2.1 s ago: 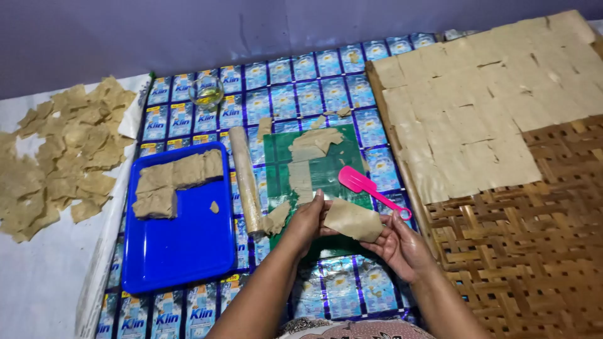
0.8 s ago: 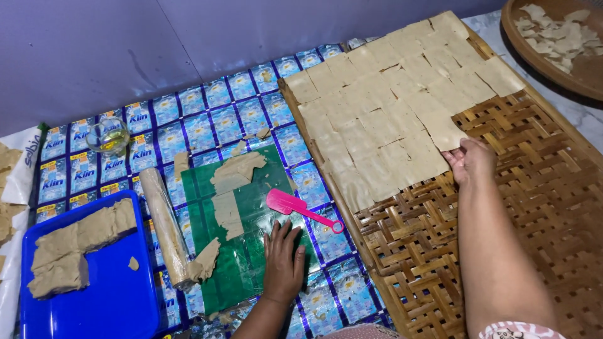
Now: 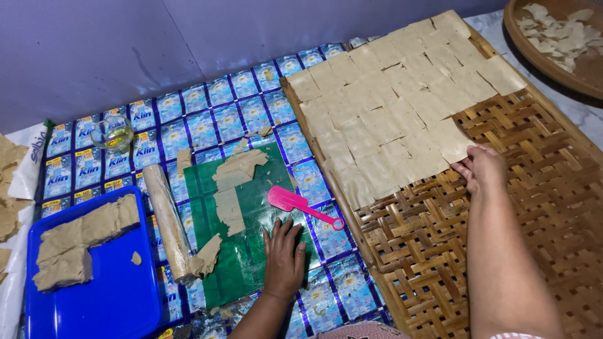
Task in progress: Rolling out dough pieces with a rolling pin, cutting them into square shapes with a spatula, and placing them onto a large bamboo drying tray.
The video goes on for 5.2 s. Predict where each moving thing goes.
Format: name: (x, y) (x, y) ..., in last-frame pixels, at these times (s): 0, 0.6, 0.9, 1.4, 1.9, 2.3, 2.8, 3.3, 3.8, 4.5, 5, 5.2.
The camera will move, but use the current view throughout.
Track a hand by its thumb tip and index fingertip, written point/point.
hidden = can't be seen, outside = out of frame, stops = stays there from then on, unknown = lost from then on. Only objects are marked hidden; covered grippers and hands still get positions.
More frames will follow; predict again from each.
pink plastic spatula: (301, 204) (301, 202) (297, 199) (270, 249) (273, 255) (256, 210) (293, 192) (256, 185) (264, 165) (267, 190) (265, 233) (245, 270)
plastic-wrapped rolling pin: (168, 223) (168, 223) (168, 223) (168, 223) (168, 223) (168, 223) (168, 223) (168, 223) (168, 223) (168, 223) (168, 223) (174, 213)
thin dough square: (452, 141) (422, 152) (422, 152) (422, 152) hidden hidden hidden hidden hidden hidden hidden hidden
mass of dough trimmings: (236, 172) (236, 172) (236, 172) (236, 172) (236, 172) (239, 175) (247, 172) (234, 182) (246, 182) (246, 190) stops
small ragged dough scrap: (205, 256) (205, 256) (205, 256) (205, 256) (215, 238) (206, 205) hidden hidden hidden hidden hidden hidden
left hand: (303, 243)/(299, 225) (285, 239)/(283, 219) (229, 250)/(212, 235) (226, 256)/(220, 242) (223, 256)/(218, 245) (208, 224)/(206, 212) (244, 191)/(240, 175) (223, 186)/(220, 172) (234, 181)/(232, 172) (240, 208)/(239, 181) (202, 220)/(169, 200) (196, 236)/(163, 218)
right hand: (472, 147)/(472, 144) (329, 202)/(333, 200) (306, 208)/(298, 198) (278, 252)/(266, 243) (271, 266)/(277, 253) (253, 216)/(258, 206) (290, 193)/(292, 196) (270, 196)/(268, 193) (265, 170)/(267, 170) (284, 201)/(262, 187) (283, 242)/(263, 225) (263, 278)/(248, 260)

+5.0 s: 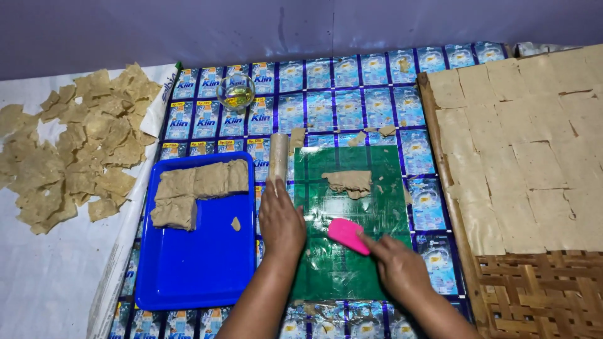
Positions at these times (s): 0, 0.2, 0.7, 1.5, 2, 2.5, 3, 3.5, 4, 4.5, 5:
pink plastic spatula: (366, 246) (342, 283) (338, 287) stops
plastic-wrapped rolling pin: (277, 190) (278, 195) (347, 185) (348, 189) (349, 185) (349, 204) (345, 182) (346, 204) (347, 213) (344, 190) (350, 220)
mass of dough trimmings: (349, 183) (349, 183) (349, 193) (350, 194) (351, 199) (346, 190) (348, 199) (346, 191) (345, 194) (348, 203) (347, 196)
left hand: (299, 206)/(275, 179) (290, 220)/(265, 194) (328, 199)/(333, 169) (324, 175)/(317, 149) (322, 164)/(312, 136) (325, 203)/(318, 178) (315, 155)/(304, 128) (321, 196)/(316, 173) (322, 216)/(317, 190) (318, 172)/(310, 148) (321, 232)/(316, 206)
right hand: (377, 256)/(359, 230) (351, 291)/(341, 267) (364, 163)/(373, 165) (371, 173)/(381, 147) (366, 160)/(375, 136) (369, 205)/(387, 174) (362, 152)/(371, 126) (366, 195)/(383, 166) (365, 218)/(387, 184) (363, 166)/(372, 141) (375, 225)/(384, 194)

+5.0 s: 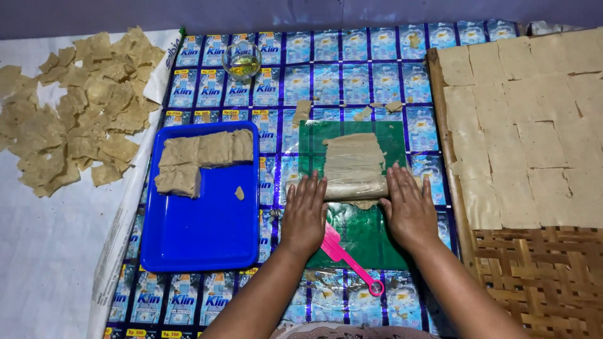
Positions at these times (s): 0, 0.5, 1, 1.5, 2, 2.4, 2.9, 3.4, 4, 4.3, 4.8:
plastic-wrapped rolling pin: (357, 188) (394, 151) (381, 173) (361, 189) (359, 173) (361, 196) (356, 158) (356, 155) (356, 191) (357, 192) (354, 151)
left hand: (326, 204)/(323, 177) (360, 209)/(358, 195) (314, 167)/(306, 148) (332, 172)/(327, 154) (330, 154)/(323, 135) (329, 209)/(321, 181) (326, 136)/(319, 112) (323, 132)/(313, 104) (325, 212)/(318, 185) (330, 215)/(321, 185) (326, 128)/(317, 107)
right hand: (380, 198)/(392, 167) (416, 190)/(433, 171) (419, 196)/(431, 171) (387, 186)/(395, 163) (385, 154)/(395, 134) (386, 213)/(408, 179) (380, 136)/(391, 114) (374, 126)/(384, 101) (381, 207)/(393, 175) (378, 213)/(395, 179) (373, 124)/(378, 102)

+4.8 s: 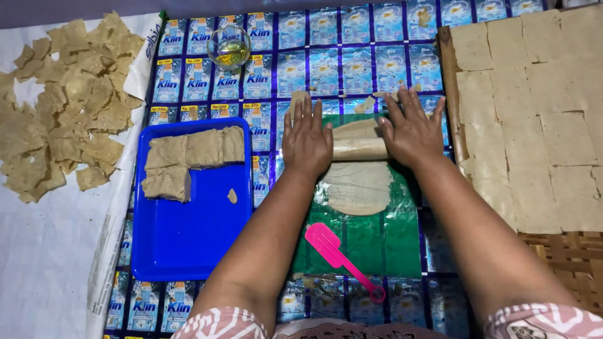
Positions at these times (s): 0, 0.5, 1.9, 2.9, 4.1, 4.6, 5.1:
pink plastic spatula: (341, 259) (341, 259) (454, 179) (394, 154) (399, 237) (397, 217) (397, 169)
plastic-wrapped rolling pin: (360, 149) (358, 160) (287, 182) stops
left hand: (329, 125)/(319, 102) (328, 153)/(320, 124) (293, 224)/(278, 203) (294, 233)/(294, 213) stops
right hand: (382, 120)/(387, 94) (381, 143)/(392, 112) (447, 181)/(448, 179) (385, 160)/(391, 157) (395, 240)/(408, 239) (393, 219)/(406, 217) (393, 173)/(408, 166)

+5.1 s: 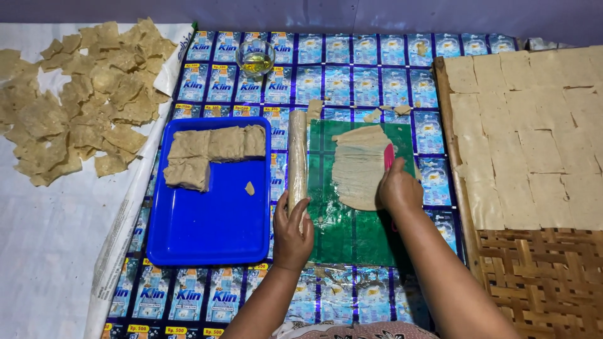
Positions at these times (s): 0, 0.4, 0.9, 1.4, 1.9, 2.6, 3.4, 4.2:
pink plastic spatula: (390, 169) (377, 209) (362, 221) (360, 191) (394, 170) (411, 201) (413, 229) (411, 144)
right hand: (388, 171)/(400, 167) (377, 211)/(388, 209) (357, 229)/(369, 226) (360, 196)/(369, 193) (394, 171)/(399, 169) (407, 204)/(408, 200) (393, 237)/(388, 216) (411, 144)/(409, 140)

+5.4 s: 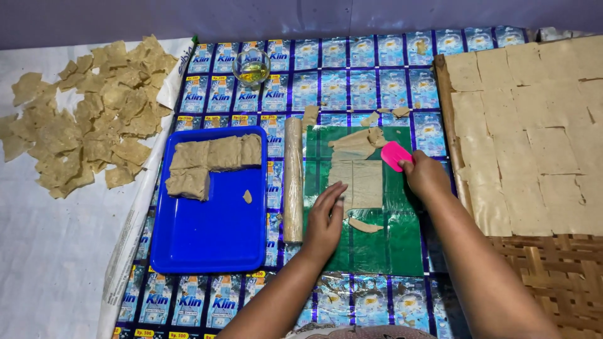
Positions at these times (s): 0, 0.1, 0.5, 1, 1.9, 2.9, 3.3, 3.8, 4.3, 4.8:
pink plastic spatula: (409, 166) (395, 171) (376, 197) (419, 199) (441, 216) stops
thin dough square: (367, 185) (370, 182) (351, 181) (361, 192) outside outside outside outside outside outside
left hand: (341, 204)/(347, 188) (343, 179)/(351, 174) (327, 172)/(353, 175) (330, 167)/(353, 175) (445, 231)/(442, 219) (434, 253)/(433, 227) (435, 252)/(434, 228) (437, 251)/(434, 227) (436, 250)/(433, 224) (407, 249)/(409, 228)
right hand: (400, 162)/(412, 164) (387, 169)/(399, 169) (384, 217)/(375, 187) (410, 207)/(415, 193) outside/(582, 264) outside outside outside outside (446, 240)/(453, 215)

